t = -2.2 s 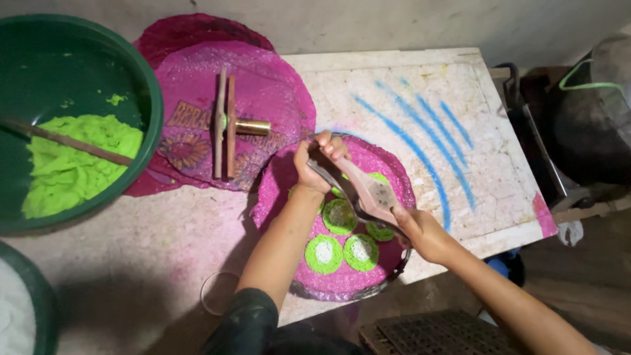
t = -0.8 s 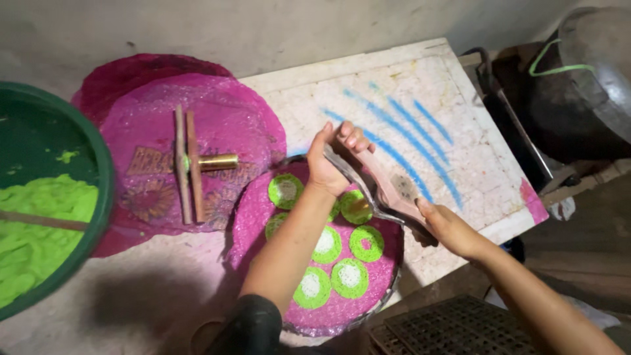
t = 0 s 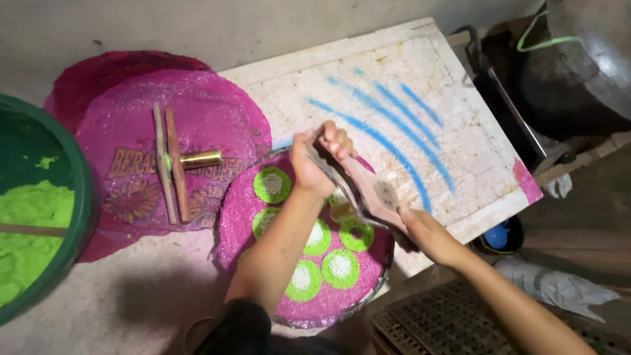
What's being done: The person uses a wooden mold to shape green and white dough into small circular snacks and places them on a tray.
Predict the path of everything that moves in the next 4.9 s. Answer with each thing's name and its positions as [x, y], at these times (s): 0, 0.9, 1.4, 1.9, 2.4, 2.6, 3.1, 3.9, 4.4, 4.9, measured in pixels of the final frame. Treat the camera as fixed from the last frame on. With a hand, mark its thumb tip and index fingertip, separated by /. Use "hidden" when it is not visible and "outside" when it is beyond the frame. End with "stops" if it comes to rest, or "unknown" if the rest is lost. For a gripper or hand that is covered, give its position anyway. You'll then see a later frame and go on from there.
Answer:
wooden dough press with brass nozzle and pale plunger: [363, 194] [341, 217] [129, 346] [150, 300] [153, 317] stops
pink sheet with nine green and white snacks: [308, 240] [308, 240] [308, 240] [308, 240] [299, 237] [296, 235] [339, 193] [436, 89] [420, 62] [420, 62]
round woven tray with pink lining: [306, 240] [306, 240] [306, 240] [306, 240] [306, 240] [306, 240] [306, 240] [306, 240] [306, 240] [318, 208]
left hand: [310, 135]/[324, 146] [302, 154]/[314, 170] outside/[33, 309] [16, 304]/[66, 277] [203, 243]/[188, 227] [212, 220]/[206, 214] [276, 189]/[268, 176] [392, 75]/[377, 59] [278, 221]/[260, 213] [292, 275]/[254, 278]
right hand: [402, 211]/[401, 242] [376, 235]/[367, 251] [396, 238]/[390, 231] [359, 207]/[363, 200] [357, 201]/[362, 195] [355, 202]/[355, 198] [396, 144]/[393, 142] [507, 57]/[510, 46] [399, 155]/[393, 145] [371, 192]/[377, 156]

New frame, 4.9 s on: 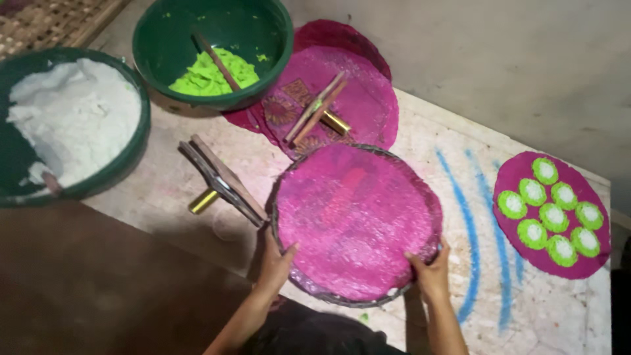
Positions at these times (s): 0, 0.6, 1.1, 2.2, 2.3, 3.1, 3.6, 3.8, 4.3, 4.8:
wooden dough press with brass nozzle and pale plunger: [222, 184] [222, 184] [267, 190] [307, 312] [299, 345] [95, 198] [37, 112] [21, 120] [22, 118] [69, 101]
round woven tray with pink lining: [356, 225] [356, 227] [300, 137] stops
wooden spatula with white dough: [51, 183] [51, 183] [51, 183] [51, 183] [51, 183] [51, 183] [51, 183] [69, 152] [83, 104] [101, 115]
left hand: [297, 246]/[275, 223] [227, 204]/[216, 183] [236, 210]/[237, 182] [325, 309]/[338, 293] [308, 346]/[319, 338] [64, 243]/[94, 224] [16, 105]/[8, 97] outside outside [52, 95]/[32, 72]
right hand: [405, 253]/[435, 233] [419, 251]/[452, 249] [270, 242]/[284, 207] outside/[368, 333] outside/[346, 324] [163, 238]/[181, 215] [64, 86]/[67, 71] [78, 160]/[94, 156] [116, 100]/[126, 101] [117, 119]/[120, 122]

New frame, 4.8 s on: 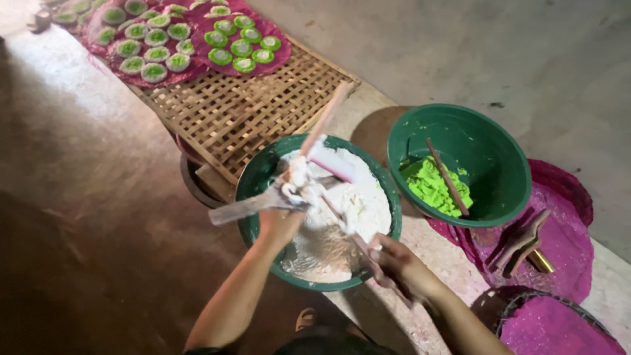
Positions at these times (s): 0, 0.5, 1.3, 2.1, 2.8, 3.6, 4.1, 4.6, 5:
wooden dough press with brass nozzle and pale plunger: [294, 189] [303, 189] [300, 188] [311, 218] [306, 209] [291, 177] [289, 189] [394, 257] outside
wooden spatula with white dough: [360, 245] [347, 227] [376, 224] [379, 236] [391, 233] [330, 234] [353, 213] [330, 252] [309, 285]
left hand: [312, 203]/[301, 176] [321, 203]/[311, 176] [318, 198]/[301, 161] [328, 235]/[326, 213] [303, 217]/[306, 197] [295, 187]/[288, 152] [295, 189]/[280, 148] [354, 296]/[365, 291] outside
right hand: [372, 253]/[371, 254] [350, 239]/[346, 234] [382, 245]/[378, 224] [357, 245]/[349, 226] [369, 244]/[363, 236] [343, 249]/[337, 230] [385, 227]/[370, 225] [438, 249]/[444, 194] outside

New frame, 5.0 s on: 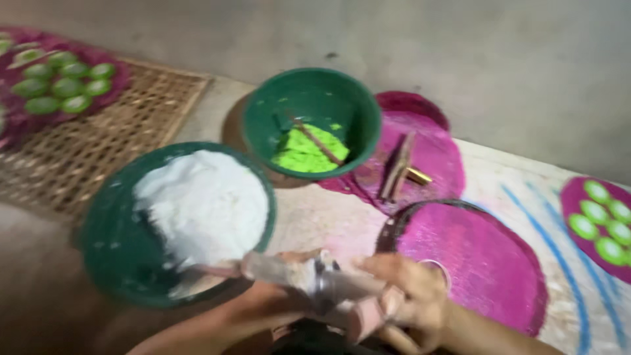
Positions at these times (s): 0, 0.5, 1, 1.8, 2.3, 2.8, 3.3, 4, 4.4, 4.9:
wooden dough press with brass nozzle and pale plunger: [330, 288] [458, 270] [537, 264] [478, 281] [460, 266] [442, 264] [443, 251] [505, 288] [542, 285] [486, 277]
thin white ring mold: [432, 276] [425, 280] [420, 283] [442, 258] [442, 258] [442, 258] [442, 258] [429, 271] [432, 260] [439, 237]
left hand: [335, 315]/[340, 292] [432, 298]/[443, 272] [410, 278]/[404, 261] [426, 228]/[458, 208] [396, 213]/[411, 211] [386, 213]/[395, 214] [393, 197]/[405, 202] [436, 263]/[430, 235] [423, 285]/[427, 237] [447, 215]/[454, 212]
right hand: [376, 312]/[376, 295] [537, 338]/[490, 277] [569, 330]/[519, 287] [528, 314]/[493, 336] [505, 282]/[489, 309] [482, 276]/[471, 310] [476, 271]/[463, 288] [555, 310]/[522, 323] [597, 318]/[532, 304] [529, 304]/[492, 315]

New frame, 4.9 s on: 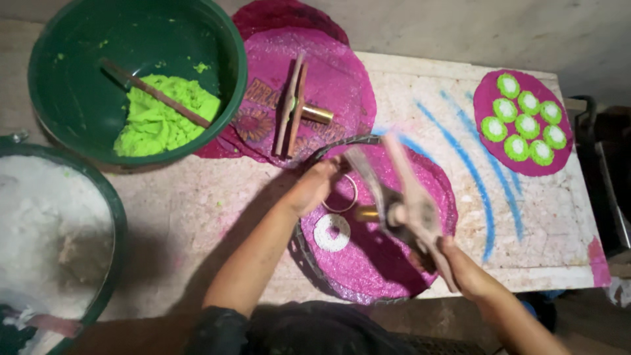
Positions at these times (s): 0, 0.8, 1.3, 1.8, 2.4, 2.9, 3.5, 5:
wooden dough press with brass nozzle and pale plunger: [404, 212] [355, 176] [346, 174] [419, 172] [461, 195] [412, 176] [370, 153] [495, 216]
thin white ring mold: [339, 193] [338, 191] [338, 191] [338, 189] [368, 162] [370, 162] [370, 162] [385, 204]
left hand: [342, 169]/[359, 153] [291, 135]/[304, 138] [283, 124]/[295, 129] [353, 185]/[335, 156] [370, 188]/[361, 130] [367, 118]/[395, 113] [311, 107]/[326, 118] [384, 228]/[386, 171]
right hand: [442, 235]/[411, 248] [388, 180]/[395, 208] [373, 182]/[379, 206] [458, 188]/[440, 213] [498, 228]/[451, 230] [449, 199]/[429, 226] [402, 155]/[409, 185] [510, 252]/[466, 247]

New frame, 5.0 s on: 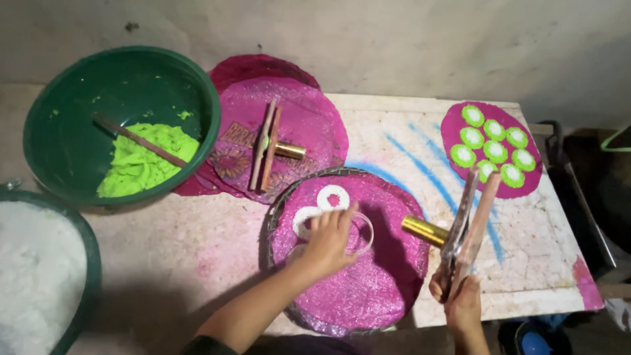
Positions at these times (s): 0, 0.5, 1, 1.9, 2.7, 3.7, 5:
wooden dough press with brass nozzle and pale plunger: [461, 237] outside outside outside outside outside outside
thin white ring mold: [354, 234] [343, 259] [343, 259] hidden hidden hidden hidden
wooden spatula with white dough: outside outside outside hidden [39, 258] [46, 275] outside
left hand: [355, 258]/[350, 202] outside outside outside outside outside outside
right hand: [478, 271]/[441, 271] outside/[414, 345] outside [35, 344]/[34, 332] [33, 275]/[36, 267] [69, 268]/[50, 271] outside

